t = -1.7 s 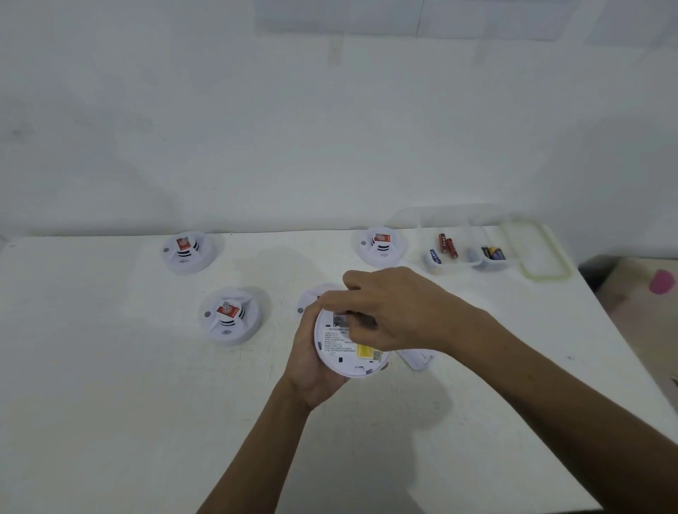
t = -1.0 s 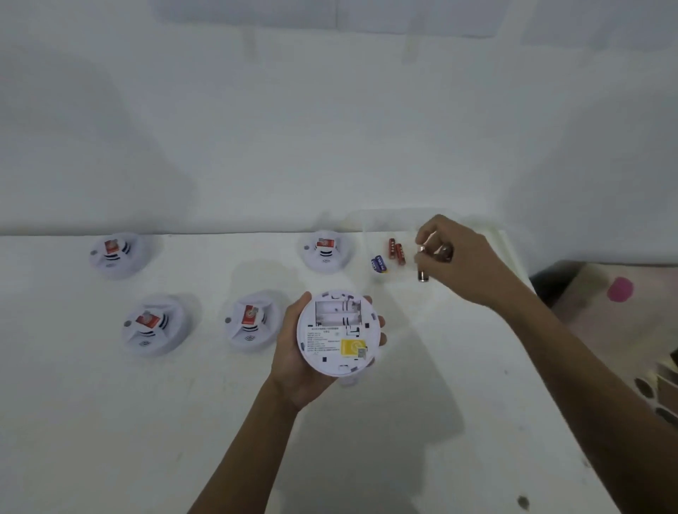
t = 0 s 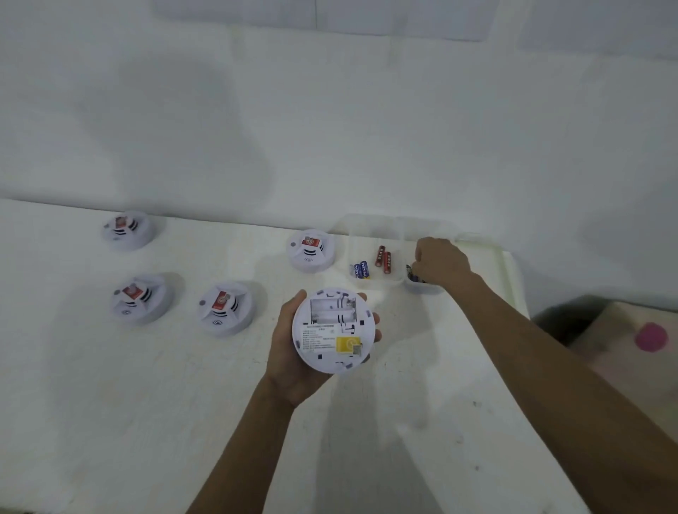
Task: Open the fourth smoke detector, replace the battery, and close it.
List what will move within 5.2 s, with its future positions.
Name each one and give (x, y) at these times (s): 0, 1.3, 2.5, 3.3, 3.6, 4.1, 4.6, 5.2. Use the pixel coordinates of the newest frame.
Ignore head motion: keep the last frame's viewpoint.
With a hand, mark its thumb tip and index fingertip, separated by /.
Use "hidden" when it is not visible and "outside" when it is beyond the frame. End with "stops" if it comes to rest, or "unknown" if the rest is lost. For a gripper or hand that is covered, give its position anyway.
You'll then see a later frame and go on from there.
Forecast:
white round smoke detector: (334, 330) (319, 326) (207, 321) (173, 317) (173, 321) (182, 324) (169, 318) (167, 321)
red AA battery: (380, 256) (375, 242) (288, 273) (189, 288) (179, 295) (182, 297) (166, 291) (181, 298)
red AA battery: (388, 263) hidden (311, 304) (219, 306) (218, 303) (216, 298) (214, 292) (230, 288)
left hand: (323, 297)/(372, 307) (308, 293)/(353, 297) (185, 286)/(250, 292) (150, 287)/(204, 287) (149, 292)/(203, 292) (163, 287)/(212, 291) (148, 283)/(202, 290) (140, 293)/(204, 292)
right hand: (421, 263)/(423, 258) (369, 249)/(372, 244) (286, 275)/(294, 274) (182, 289)/(176, 281) (174, 307)/(169, 290) (167, 308)/(174, 285) (166, 288)/(181, 279) (187, 269)/(212, 284)

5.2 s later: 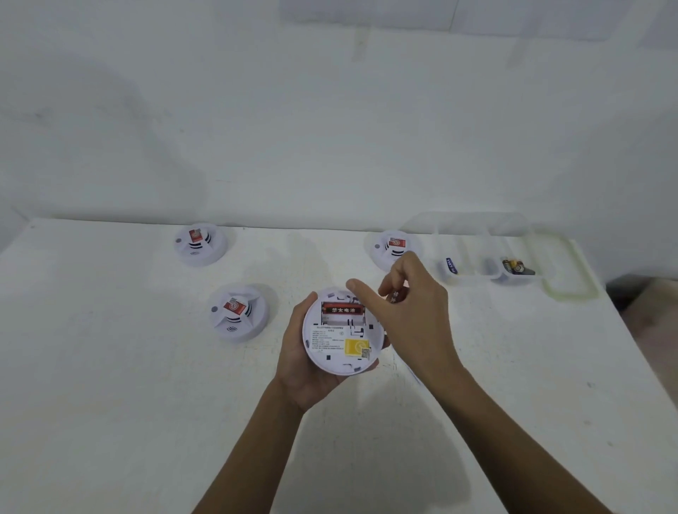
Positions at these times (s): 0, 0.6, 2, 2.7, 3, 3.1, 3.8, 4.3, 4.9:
white round smoke detector: (343, 333) (336, 332) (329, 327) (327, 325) (326, 323) (326, 325) (330, 327) (337, 326) (338, 325)
white plastic cover plate: (425, 362) (425, 362) (425, 362) (425, 362) (425, 362) (425, 362) (413, 349) (423, 328) (350, 314)
red AA battery: (343, 308) (334, 308) (329, 303) (327, 299) (328, 299) (327, 300) (329, 303) (335, 303) (322, 302)
red AA battery: (398, 294) (348, 302) (329, 313) (326, 310) (325, 309) (325, 311) (329, 313) (335, 312) (324, 312)
left hand: (325, 306)/(363, 301) (316, 305)/(350, 297) (310, 297)/(355, 297) (308, 299)/(346, 292) (304, 301)/(341, 288) (307, 297)/(343, 291) (322, 297)/(368, 305) (329, 297)/(374, 304) (318, 298)/(350, 290)
right hand: (355, 278)/(391, 291) (367, 299)/(355, 297) (352, 314)/(355, 302) (338, 314)/(348, 303) (332, 334)/(346, 314) (332, 336)/(346, 314) (408, 341)/(427, 340) (414, 325)/(427, 338) (324, 329)/(356, 295)

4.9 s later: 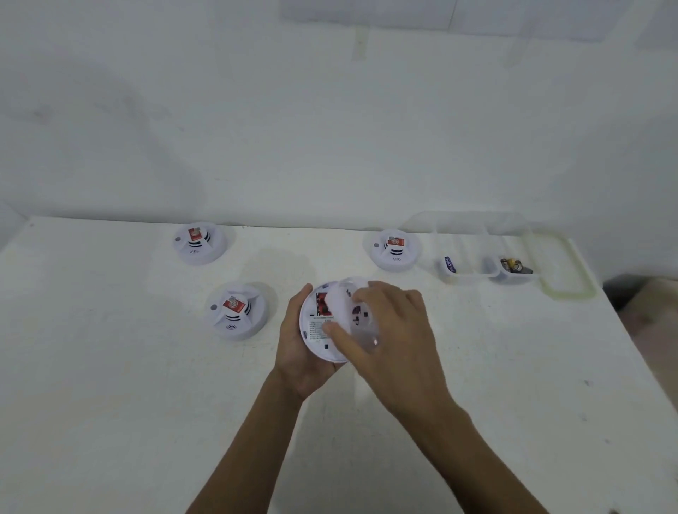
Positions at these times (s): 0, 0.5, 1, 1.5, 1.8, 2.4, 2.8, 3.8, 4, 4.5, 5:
white round smoke detector: (338, 322) (336, 320) (338, 319) (341, 320) (342, 317) (346, 314) (364, 322) stops
white plastic cover plate: (350, 311) (337, 315) (332, 314) (339, 314) (341, 314) (358, 314) hidden hidden hidden hidden hidden
left hand: (318, 295)/(349, 288) (307, 293)/(350, 290) (303, 295)/(346, 290) (304, 298)/(347, 289) (314, 291)/(358, 288) (334, 295)/(348, 284) (333, 311)/(341, 286) (334, 318)/(339, 288) stops
right hand: (324, 325)/(355, 292) (307, 331)/(341, 295) (423, 395)/(415, 339) unknown

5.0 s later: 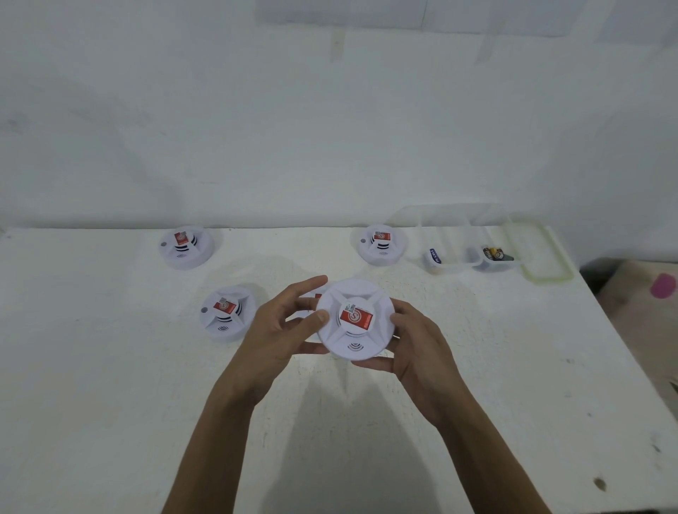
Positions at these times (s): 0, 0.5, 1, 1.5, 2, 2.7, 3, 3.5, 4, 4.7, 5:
white round smoke detector: (355, 319) (356, 317) (356, 317) (356, 318) (353, 320) (353, 317) (351, 315) (339, 308) (321, 285) (293, 242) (292, 242)
left hand: (327, 310)/(327, 278) (325, 309)/(327, 279) (330, 316)/(329, 282) (332, 319)/(331, 286) (325, 322)/(328, 288) (326, 317)/(327, 286) (324, 315)/(325, 284) (313, 307)/(312, 280) (293, 284)/(294, 264) (274, 239)/(271, 233) (275, 240)/(273, 238)
right hand: (388, 315)/(372, 305) (389, 314)/(371, 303) (389, 314)/(371, 304) (387, 315)/(372, 305) (389, 318)/(372, 307) (389, 315)/(373, 303) (387, 313)/(371, 302) (374, 307)/(360, 295) (355, 284)/(347, 273) (316, 244)/(314, 239) (315, 243)/(313, 235)

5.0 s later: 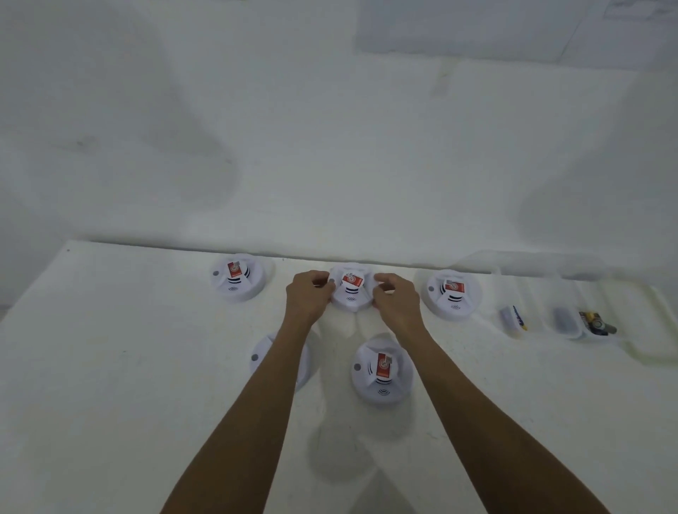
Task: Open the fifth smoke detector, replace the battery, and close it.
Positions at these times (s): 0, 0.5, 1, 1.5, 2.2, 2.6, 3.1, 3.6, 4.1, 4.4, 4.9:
white round smoke detector: (237, 277) (237, 277) (239, 276) (292, 285) (449, 394) (542, 449) (579, 471) (550, 443) (565, 457) (569, 462) (602, 476)
white plastic cover plate: hidden hidden hidden hidden (468, 397) (553, 444) (645, 502) outside (627, 488) (604, 495) outside
blue and yellow AA battery: hidden hidden hidden hidden hidden hidden hidden (564, 435) (579, 448) (585, 454) (620, 467)
black and silver AA battery: hidden hidden hidden hidden hidden hidden hidden (562, 418) (576, 431) (582, 438) (617, 450)
left hand: (333, 281)/(329, 276) (277, 257)/(279, 247) (223, 266)/(218, 267) (298, 261)/(282, 263) (453, 385)/(466, 352) (558, 445)/(566, 407) (583, 444)/(602, 429) (558, 422)/(586, 412) (577, 435)/(610, 426) (583, 442)/(612, 433) (626, 460)/(631, 433)
right hand: (378, 290)/(375, 279) (319, 265)/(313, 257) (272, 283)/(261, 288) (325, 272)/(314, 267) (438, 404)/(478, 351) (515, 455)/(561, 397) (592, 510)/(651, 457) outside (600, 500)/(630, 489) (585, 513)/(588, 466) outside

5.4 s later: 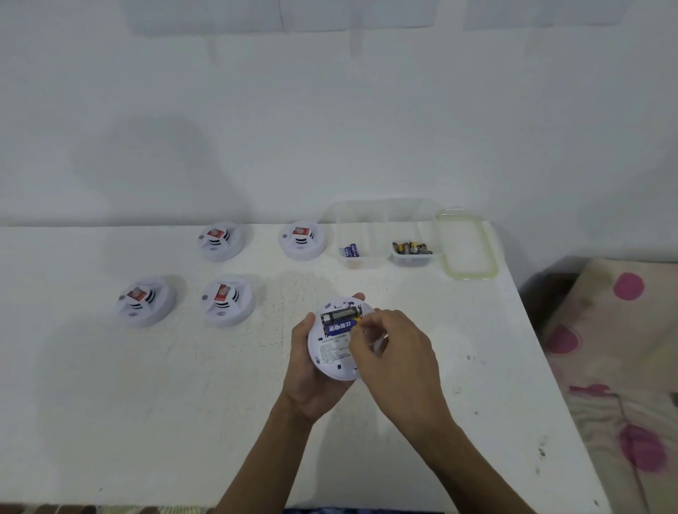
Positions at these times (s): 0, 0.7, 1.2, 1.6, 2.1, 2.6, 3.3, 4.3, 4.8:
white round smoke detector: (343, 338) (344, 337) (347, 336) (343, 337) (347, 345) (345, 332) (334, 318) (318, 315) (317, 313)
blue and yellow AA battery: (341, 326) (340, 327) (352, 319) (366, 312) (369, 295) (372, 281) (403, 246) (416, 246) hidden
black and silver AA battery: (340, 315) (342, 314) (344, 312) (340, 313) (337, 321) (354, 274) (397, 243) (411, 244) hidden
pair of blue AA batteries: (351, 251) (351, 251) (351, 251) (351, 251) (351, 251) (351, 251) (351, 251) (351, 247) (362, 221)
left hand: (326, 310)/(363, 306) (330, 320)/(364, 304) (332, 315)/(367, 305) (323, 313)/(359, 306) (305, 316)/(327, 304) (329, 300)/(371, 300) (322, 287)/(363, 289) (306, 286)/(346, 287) (305, 286)/(346, 287)
right hand: (355, 324)/(360, 319) (350, 312)/(363, 313) (358, 311)/(374, 313) (357, 316)/(352, 312) (337, 319)/(325, 317) (349, 284)/(355, 274) (397, 235)/(398, 236) (349, 252)/(355, 243) (358, 216)/(354, 212)

